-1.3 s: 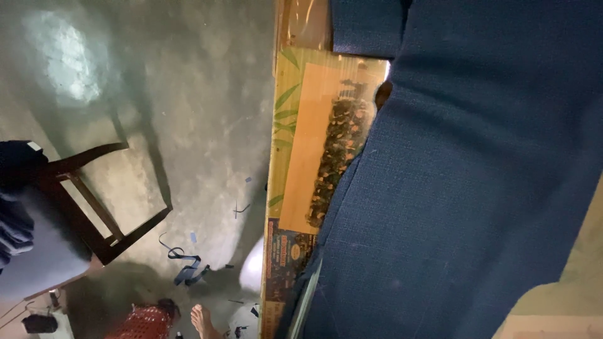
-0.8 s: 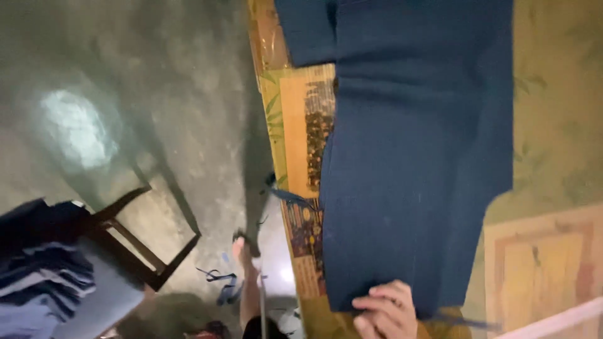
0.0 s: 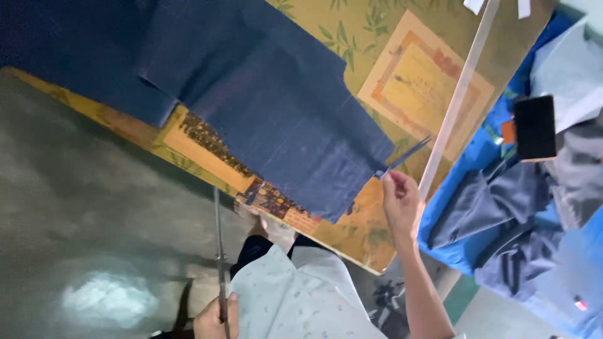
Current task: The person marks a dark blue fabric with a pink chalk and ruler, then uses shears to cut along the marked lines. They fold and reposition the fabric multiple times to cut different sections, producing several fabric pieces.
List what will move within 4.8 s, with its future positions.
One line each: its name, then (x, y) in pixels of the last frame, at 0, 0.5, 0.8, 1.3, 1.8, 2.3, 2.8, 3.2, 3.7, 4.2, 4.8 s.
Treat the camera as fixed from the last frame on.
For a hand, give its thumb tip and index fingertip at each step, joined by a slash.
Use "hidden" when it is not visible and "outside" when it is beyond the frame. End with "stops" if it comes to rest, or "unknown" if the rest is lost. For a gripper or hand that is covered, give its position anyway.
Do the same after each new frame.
large metal shears: (221, 264) (222, 255) (219, 255) (206, 232) (202, 207) (198, 218) (210, 260) (225, 283) (233, 270) (240, 266) (242, 265)
left hand: (234, 297)/(227, 321) (227, 287)/(210, 309) (217, 291)/(200, 315) (201, 268)/(193, 270) (193, 238)/(173, 257) (185, 255)/(168, 268) (196, 301)/(186, 312) (216, 321)/(216, 330) (226, 310)/(222, 326) (236, 301)/(232, 314) (241, 298)/(233, 315)
right hand: (388, 176)/(389, 174) (372, 149)/(390, 150) (379, 146)/(392, 142) (367, 186)/(376, 183) (366, 181)/(376, 183) (367, 184)/(374, 183) (335, 208)/(357, 232) (331, 214)/(320, 232) (335, 217)/(329, 231) (332, 217)/(324, 229) (337, 216)/(330, 222)

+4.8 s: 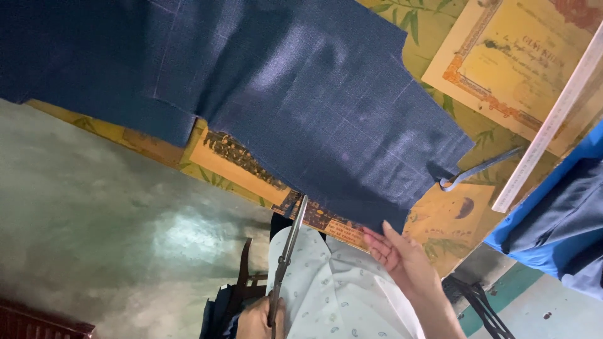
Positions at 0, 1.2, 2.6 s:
large metal shears: (283, 265) (289, 261) (274, 289)
dark blue chalk-marked trouser panel: (303, 102) (303, 83) (304, 43)
right hand: (385, 225)/(376, 231) (417, 165)/(405, 165) (419, 81)/(406, 77)

